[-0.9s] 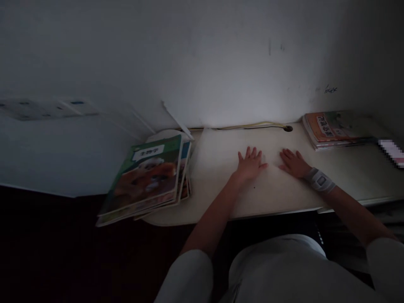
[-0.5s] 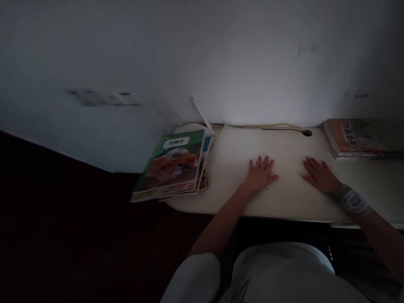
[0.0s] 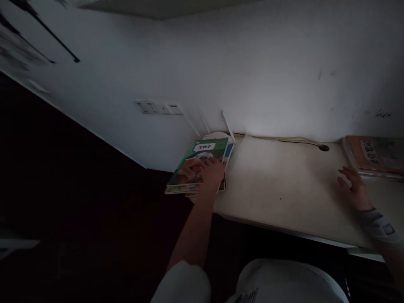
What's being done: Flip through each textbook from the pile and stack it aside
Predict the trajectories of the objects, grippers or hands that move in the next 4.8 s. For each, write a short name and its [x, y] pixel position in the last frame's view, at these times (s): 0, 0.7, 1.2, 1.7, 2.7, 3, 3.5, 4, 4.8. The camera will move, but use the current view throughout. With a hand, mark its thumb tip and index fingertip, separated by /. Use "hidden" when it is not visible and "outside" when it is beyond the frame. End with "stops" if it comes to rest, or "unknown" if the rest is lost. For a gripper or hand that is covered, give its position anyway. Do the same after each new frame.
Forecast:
green biology textbook: [199, 163] [256, 149] [304, 181] [309, 183] [306, 182] [310, 185] [306, 191] [301, 186] [297, 187]
left hand: [223, 162]/[214, 158] [249, 147]/[242, 155] [308, 181]/[304, 186] [303, 178]/[300, 182] [282, 190]/[284, 185] [276, 203]/[283, 198] [251, 197]/[255, 196] [329, 203]/[326, 185] [325, 203]/[325, 187]
right hand: [339, 178]/[337, 170] [323, 189]/[320, 176] [321, 190]/[318, 177] [326, 191]/[319, 181] [341, 181]/[336, 177] [344, 179]/[338, 175] [346, 183]/[340, 179] [321, 187]/[317, 183] [330, 193]/[332, 181]

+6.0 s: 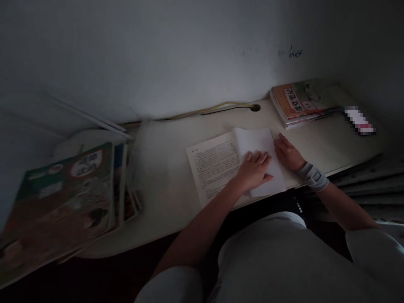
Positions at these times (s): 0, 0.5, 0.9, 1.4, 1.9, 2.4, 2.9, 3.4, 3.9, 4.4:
left hand: [271, 176]/[269, 159] [262, 164]/[260, 152] [269, 165]/[269, 150] [270, 151]/[264, 137] [277, 178]/[270, 156] [284, 180]/[275, 155] [226, 133]/[227, 125] [251, 140]/[248, 133] [253, 137]/[248, 129] [263, 147]/[263, 138]
right hand: [277, 149]/[272, 141] [274, 152]/[271, 144] [276, 150]/[271, 144] [272, 168]/[273, 151] [278, 168]/[276, 156] [284, 164]/[279, 151] [242, 192]/[240, 161] [255, 183]/[250, 164] [251, 198]/[247, 175] [273, 183]/[267, 166]

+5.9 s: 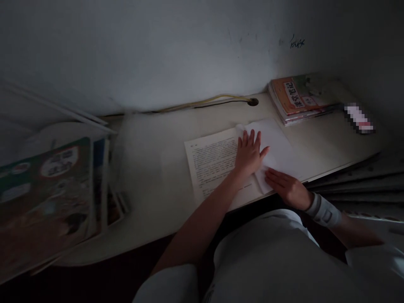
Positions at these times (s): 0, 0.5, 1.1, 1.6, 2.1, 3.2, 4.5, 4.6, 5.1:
green biology textbook: [245, 163] [246, 164] [222, 176] [214, 182] [211, 180] [232, 181] [227, 135] [227, 143] [234, 149]
clear plastic book cover: [249, 161] [251, 161] [229, 166] [223, 173] [227, 170] [258, 167] [233, 136] [233, 139] [237, 144]
left hand: [269, 147]/[260, 132] [261, 143]/[253, 130] [173, 143]/[195, 137] [169, 155]/[190, 149] [176, 164]/[175, 162] [202, 164]/[202, 159] [182, 150]/[180, 139] [183, 157]/[182, 146] [185, 168]/[192, 155]
right hand: [273, 192]/[263, 180] [287, 138]/[288, 145] [233, 162]/[227, 150] [212, 166]/[206, 141] [223, 143]/[222, 131] [253, 138]/[257, 137] [274, 134]/[267, 125] [274, 140]/[268, 125] [260, 161]/[257, 151]

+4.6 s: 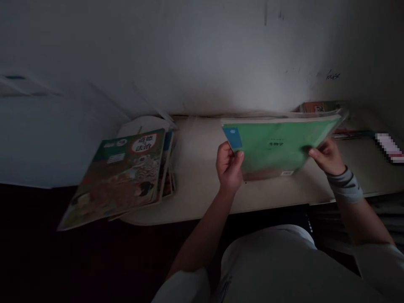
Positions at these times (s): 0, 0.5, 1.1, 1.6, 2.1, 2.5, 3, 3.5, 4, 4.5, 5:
green biology textbook: [278, 146] [279, 153] [253, 145] [286, 169] [292, 167] [290, 170] [292, 170] [292, 170] [292, 170] [293, 168] [274, 170]
clear plastic book cover: [281, 145] [279, 150] [249, 148] [286, 166] [250, 168] [254, 173] stops
left hand: [240, 152]/[237, 145] [235, 162]/[239, 153] [247, 168]/[248, 170] [294, 132]/[293, 136] [202, 164]/[202, 159] [258, 164]/[257, 153] [259, 166]/[258, 155] [266, 174]/[267, 162] [267, 174]/[267, 162] [268, 174]/[268, 162] [248, 157]/[244, 148]
right hand: [308, 152]/[302, 139] [290, 169]/[287, 160] [244, 186]/[248, 161] [300, 155]/[295, 140] [308, 162]/[305, 152] [261, 169]/[259, 159] [271, 170]/[270, 155] [301, 159]/[307, 150] [305, 157]/[307, 153] [304, 159]/[306, 149] [251, 165]/[248, 151]

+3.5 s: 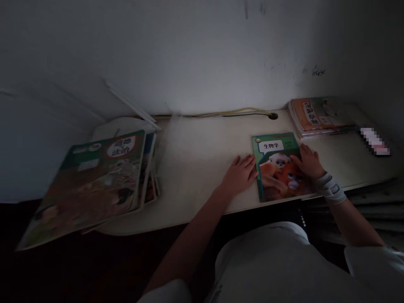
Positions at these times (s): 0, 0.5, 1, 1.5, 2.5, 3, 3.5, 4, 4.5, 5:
green biology textbook: [282, 167] [282, 167] [282, 165] [263, 169] [264, 170] [265, 169] [271, 168] [269, 171] [271, 170] [265, 170]
left hand: [257, 172]/[258, 161] [257, 172]/[258, 161] [258, 172]/[258, 161] [237, 156]/[233, 147] [225, 156]/[224, 147] [241, 153]/[242, 157] [245, 157]/[244, 151] [229, 166]/[217, 154] [219, 163]/[221, 156] [230, 166]/[219, 154]
right hand: [291, 156]/[297, 147] [294, 154]/[297, 150] [294, 156]/[295, 146] [240, 164]/[237, 150] [241, 158]/[238, 141] [241, 154]/[238, 134] [265, 143]/[271, 137] [242, 167]/[237, 153] [244, 168]/[241, 156] [232, 168]/[229, 150]

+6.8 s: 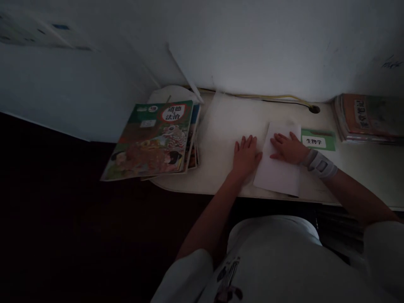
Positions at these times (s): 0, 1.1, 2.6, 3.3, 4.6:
green biology textbook: [299, 162] [296, 161] [298, 162] [298, 162] [290, 162]
left hand: [260, 152]/[255, 138] [261, 154]/[262, 143] [261, 174]/[264, 161] [302, 178]/[298, 159] [254, 137]/[251, 128]
right hand: [271, 154]/[271, 139] [264, 159]/[264, 142] [273, 160]/[269, 147] [287, 126]/[285, 120] [261, 126]/[262, 126]

